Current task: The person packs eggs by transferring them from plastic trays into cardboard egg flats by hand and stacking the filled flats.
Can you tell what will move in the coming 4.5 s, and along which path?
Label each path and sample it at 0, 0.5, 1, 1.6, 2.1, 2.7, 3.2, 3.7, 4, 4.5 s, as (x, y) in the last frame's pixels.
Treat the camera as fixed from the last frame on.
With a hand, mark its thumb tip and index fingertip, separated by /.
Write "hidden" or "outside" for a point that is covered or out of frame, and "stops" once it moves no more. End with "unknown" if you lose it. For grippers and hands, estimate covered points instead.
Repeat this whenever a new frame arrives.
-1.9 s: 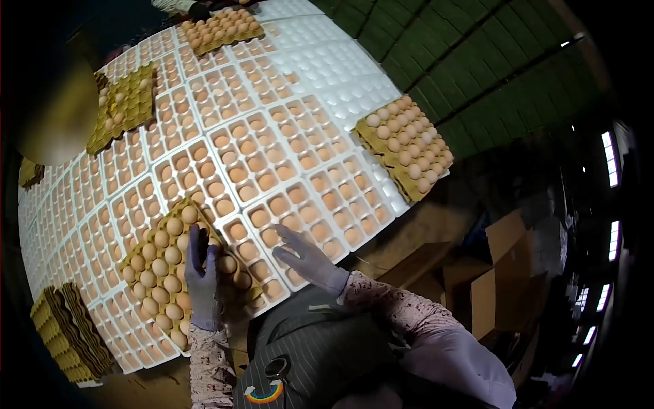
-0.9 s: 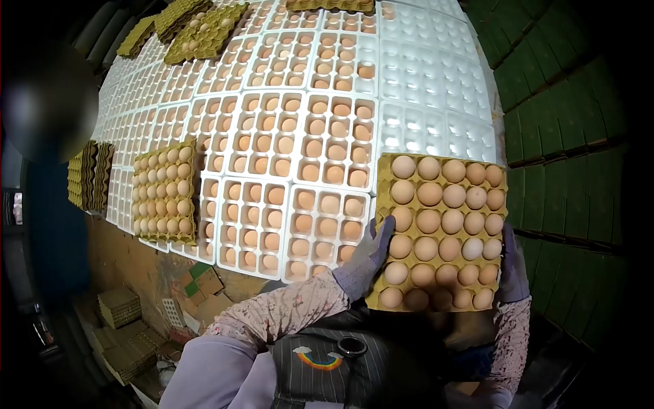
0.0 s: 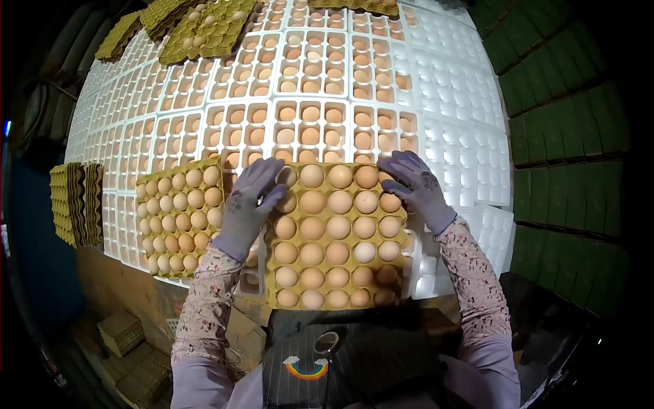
handful of brown eggs: (382, 184) (384, 172) (366, 177) (469, 260) (436, 276) (431, 269) (431, 269) hidden hidden hidden
handful of brown eggs: (293, 182) (301, 176) (271, 189) (428, 277) (426, 280) (433, 282) (441, 285) hidden hidden hidden
handful of brown eggs: hidden hidden hidden (381, 208) (381, 208) (381, 208) (381, 208) (374, 204) (412, 207) (446, 251)
handful of brown eggs: hidden hidden hidden (323, 206) (323, 206) (323, 206) (323, 206) (300, 205) (332, 194) (377, 224)
left hand: (280, 189)/(281, 160) (312, 179)/(307, 157) (279, 210)/(278, 185) (436, 291)/(435, 266) (432, 278)/(444, 259) (459, 274)/(468, 251) (318, 246)/(318, 224) (312, 187)/(313, 186) (343, 209)/(340, 186) (386, 219)/(383, 207)
right hand: (390, 182)/(387, 156) (379, 169)/(377, 154) (361, 181)/(361, 166) (487, 259)/(474, 254) (451, 292)/(450, 284) (501, 242)/(508, 233) (425, 226)/(425, 206) (363, 213)/(370, 191) (406, 227)/(402, 207) (470, 237)/(437, 238)

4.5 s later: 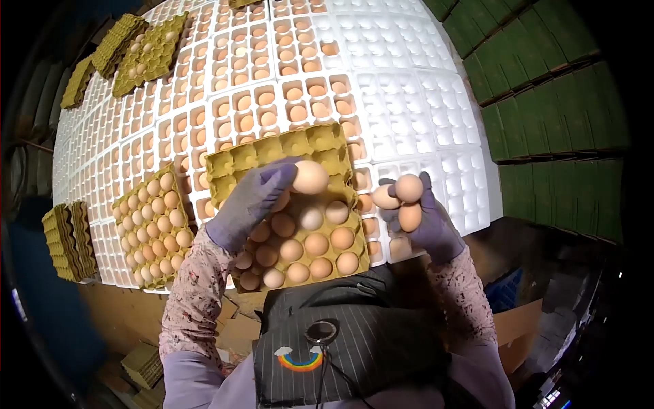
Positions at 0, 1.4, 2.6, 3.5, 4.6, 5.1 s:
handful of brown eggs: (402, 199) (422, 178) stops
handful of brown eggs: (300, 182) hidden hidden (394, 185) stops
handful of brown eggs: (330, 222) hidden (326, 192) (418, 145) (414, 135) (414, 135)
handful of brown eggs: hidden (259, 214) (233, 198) (385, 138) stops
handful of brown eggs: hidden hidden (309, 249) hidden (292, 232) (279, 253)
handful of brown eggs: hidden hidden (255, 253) hidden (250, 243) (231, 264)
left hand: (299, 172)/(306, 165) (344, 200)/(331, 172) (249, 213)/(245, 191) (398, 129)/(394, 116) (262, 243)/(257, 214) (233, 265)/(224, 247)
right hand: (420, 175)/(384, 187) (385, 207)/(378, 184) (310, 194)/(305, 179) (417, 148)/(410, 138) (282, 229)/(271, 208) (276, 261)/(278, 239)

